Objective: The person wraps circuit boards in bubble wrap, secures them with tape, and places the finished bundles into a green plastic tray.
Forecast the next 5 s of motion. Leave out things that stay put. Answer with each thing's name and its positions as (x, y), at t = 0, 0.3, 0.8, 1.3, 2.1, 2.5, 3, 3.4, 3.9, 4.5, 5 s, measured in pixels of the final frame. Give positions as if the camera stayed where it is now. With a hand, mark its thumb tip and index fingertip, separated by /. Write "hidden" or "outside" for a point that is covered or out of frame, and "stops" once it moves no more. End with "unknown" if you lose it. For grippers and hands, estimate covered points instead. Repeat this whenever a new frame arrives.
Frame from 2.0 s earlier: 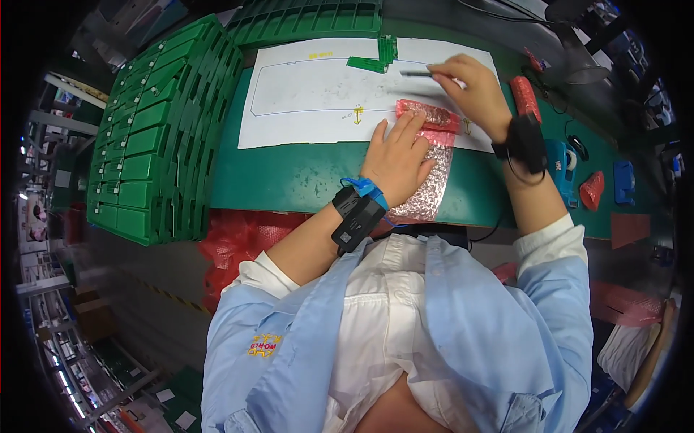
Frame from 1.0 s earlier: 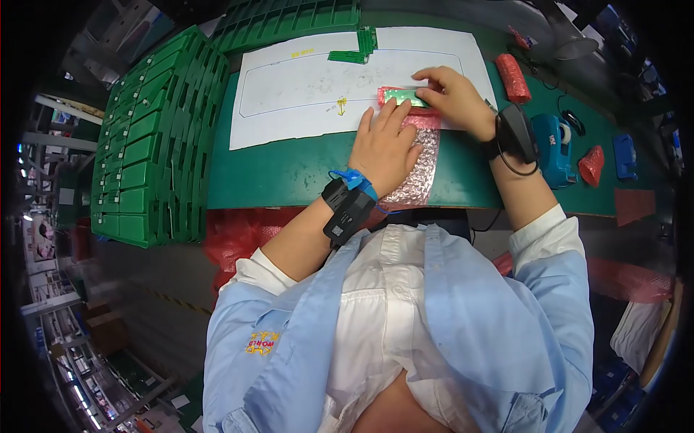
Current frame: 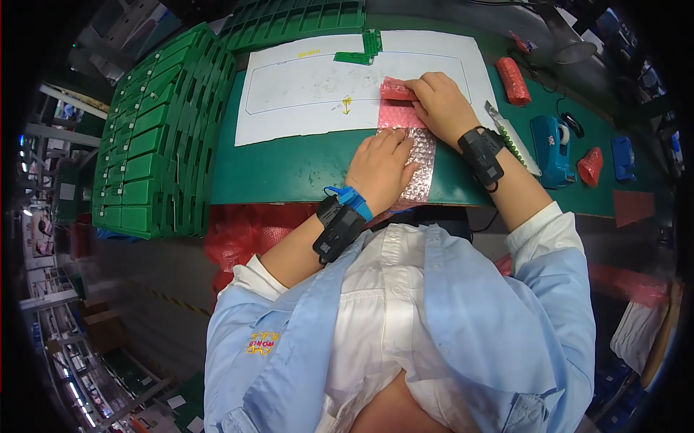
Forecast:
green circuit board: (352, 58) (352, 58) (352, 58) (352, 58) (351, 60) (422, 86) (412, 88) (430, 90) (421, 112) (401, 95) (394, 98)
pink bubble wrap bundle: (410, 91) (405, 99) (405, 97) (405, 101) (407, 102) (410, 103) (410, 105) (413, 102) (408, 102) stops
left hand: (413, 165)/(409, 140) (413, 166)/(409, 143) (415, 160)/(405, 153) (420, 148)/(412, 126) (416, 149)/(407, 134) (416, 149)/(408, 134) (416, 147)/(409, 132) stops
right hand: (418, 98)/(407, 83) (411, 107)/(403, 95) (414, 109)/(405, 94) (424, 110)/(410, 97) (367, 59)/(369, 52) (429, 67)/(420, 65) (413, 76)/(376, 58) (414, 74)/(378, 67) (415, 90)/(404, 71) (398, 84)/(377, 67) (394, 86)/(382, 67)

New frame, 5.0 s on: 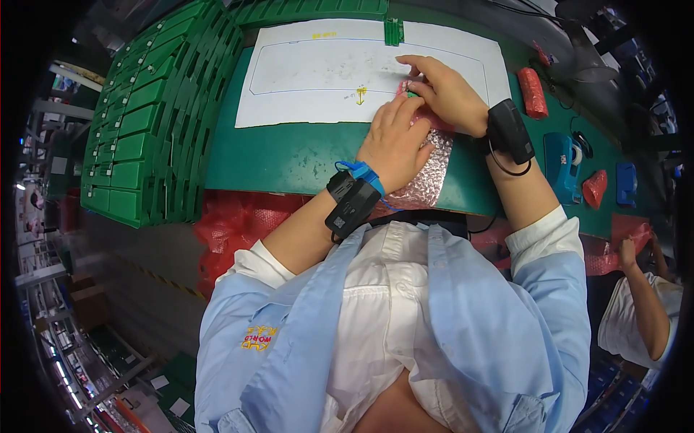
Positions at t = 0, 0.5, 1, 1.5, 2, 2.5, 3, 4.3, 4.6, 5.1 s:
green circuit board: (393, 35) (393, 35) (393, 35) (393, 35) (393, 35) (393, 35) (390, 31) (444, 98) (432, 94) (424, 96)
pink bubble wrap bundle: (426, 105) (426, 103) (424, 89) (425, 99) (425, 99) (429, 103) hidden (431, 105) (428, 107) (426, 107)
left hand: (430, 148)/(425, 128) (428, 146)/(423, 129) (424, 173)/(425, 143) (424, 173)/(425, 143) (422, 175)/(423, 144) (435, 156)/(434, 123) unknown
right hand: (413, 81)/(403, 60) (426, 101)/(433, 92) (426, 99)/(430, 82) (433, 109)/(431, 89) (438, 112)/(431, 93) (448, 82)/(435, 74) (384, 39)/(397, 33) (448, 83)/(442, 74) (446, 83)/(449, 86) (440, 89)/(445, 95)

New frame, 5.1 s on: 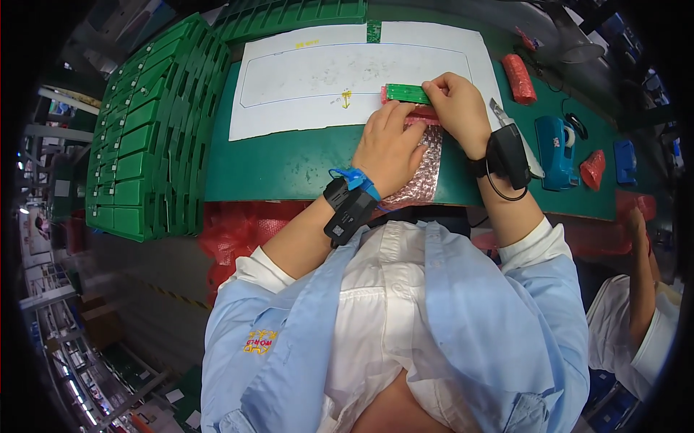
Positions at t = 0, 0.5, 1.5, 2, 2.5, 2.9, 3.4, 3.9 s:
green circuit board: (374, 31) (374, 31) (374, 31) (374, 31) (374, 31) (374, 31) (389, 22) (404, 4)
pink bubble wrap bundle: (412, 104) (413, 106) (415, 81) (414, 91) (419, 92) (418, 101) (422, 96) (430, 97)
left hand: (423, 149)/(424, 127) (424, 148)/(421, 135) (414, 169)/(414, 144) (424, 144)/(420, 125) (423, 133)/(423, 107) (423, 137)/(427, 103) (424, 135)/(430, 101) (426, 136)/(433, 102)
right hand: (425, 84)/(431, 90) (423, 93)/(421, 85) (420, 96)/(421, 78) (425, 106)/(416, 82) (405, 44)/(406, 34) (368, 38)/(387, 29) (393, 31)/(400, 29) (411, 17)/(415, 16)

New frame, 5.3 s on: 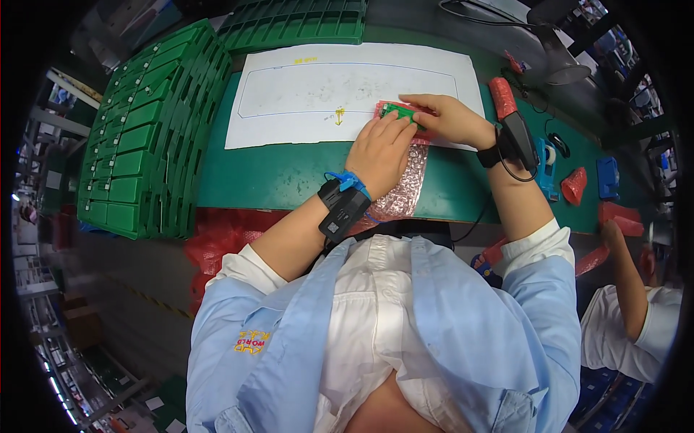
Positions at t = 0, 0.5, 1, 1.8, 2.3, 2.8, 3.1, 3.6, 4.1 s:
pink bubble wrap bundle: (403, 120) (398, 120) (398, 114) (397, 118) (395, 130) (393, 106) (391, 92) (406, 96) (405, 95)
long pink bubble wrap strip: (402, 186) (402, 186) (400, 184) (400, 184) (400, 188) (389, 176) (363, 174) (363, 173) (353, 176)
green-handled utility knife: (500, 158) (500, 158) (500, 158) (500, 158) (500, 158) hidden hidden hidden (467, 136)
left hand: (405, 148)/(413, 127) (399, 167)/(403, 144) (396, 168)/(397, 145) (400, 177)/(401, 151) (401, 179)/(399, 156) (398, 183)/(397, 162) (389, 105)/(391, 76) (395, 106)/(398, 83) (389, 107)/(396, 80)
right hand: (414, 120)/(398, 99) (408, 137)/(403, 111) (409, 129)/(407, 106) (404, 130)/(402, 107) (400, 141)/(398, 117) unknown

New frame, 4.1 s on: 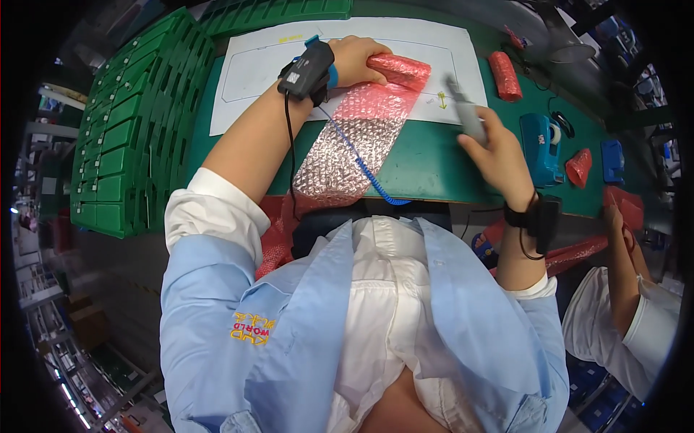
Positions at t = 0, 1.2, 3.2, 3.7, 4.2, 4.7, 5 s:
long pink bubble wrap strip: (346, 155) (349, 152) (366, 162) (364, 163) (367, 161) (363, 156) (325, 144)
green-handled utility knife: (466, 111) (415, 60) (393, 114) (452, 135) (480, 130) stops
left hand: (383, 82)/(389, 54) (383, 85)/(386, 54) (372, 141)/(371, 120) (370, 140)/(369, 125) (369, 141)/(374, 129) (355, 125)/(364, 114) (313, 108)/(322, 98)
right hand: (464, 139)/(474, 112) (407, 79)/(425, 59) (416, 125)/(415, 111) (467, 147)/(470, 135) (429, 129)/(437, 106) (396, 110)/(400, 87) (416, 77)/(422, 52)

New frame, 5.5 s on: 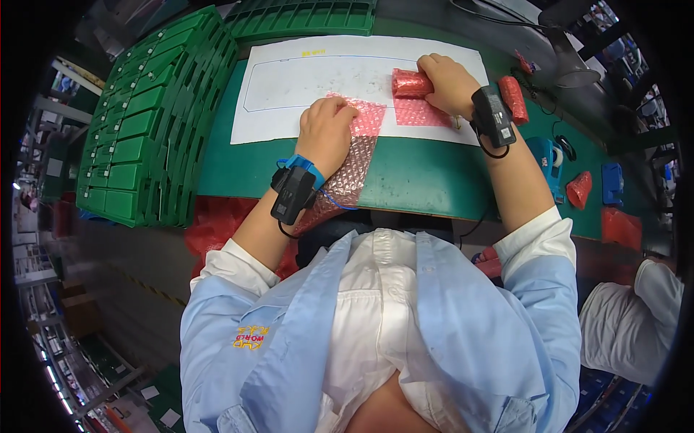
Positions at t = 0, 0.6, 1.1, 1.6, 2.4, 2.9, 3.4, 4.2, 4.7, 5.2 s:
pink bubble wrap bundle: (419, 84) (425, 82) (422, 72) (385, 83) (393, 90) (405, 112) (396, 116) stops
long pink bubble wrap strip: (349, 158) (354, 169) (372, 170) stops
teal tape dispenser: (547, 166) (547, 166) (547, 166) (547, 166) (547, 166) (547, 166) (547, 166) (547, 166) (552, 184) (551, 186)
piece of clear tape: hidden hidden hidden hidden hidden hidden hidden (565, 195) (568, 200) (553, 208)
left hand: (346, 123)/(355, 114) (381, 120)/(374, 101) (392, 101)/(398, 104) (391, 104)/(394, 98) (397, 116)/(394, 81) (399, 131)/(408, 114) (390, 129)/(394, 114) unknown
right hand: (432, 90)/(421, 68) (427, 103)/(425, 74) (419, 90)/(425, 72) (399, 105)/(403, 69) (404, 99)/(406, 96) (460, 130)/(464, 119) (568, 187)/(557, 192) (581, 195)/(577, 191) (572, 207)/(568, 206) (555, 213)/(551, 212)

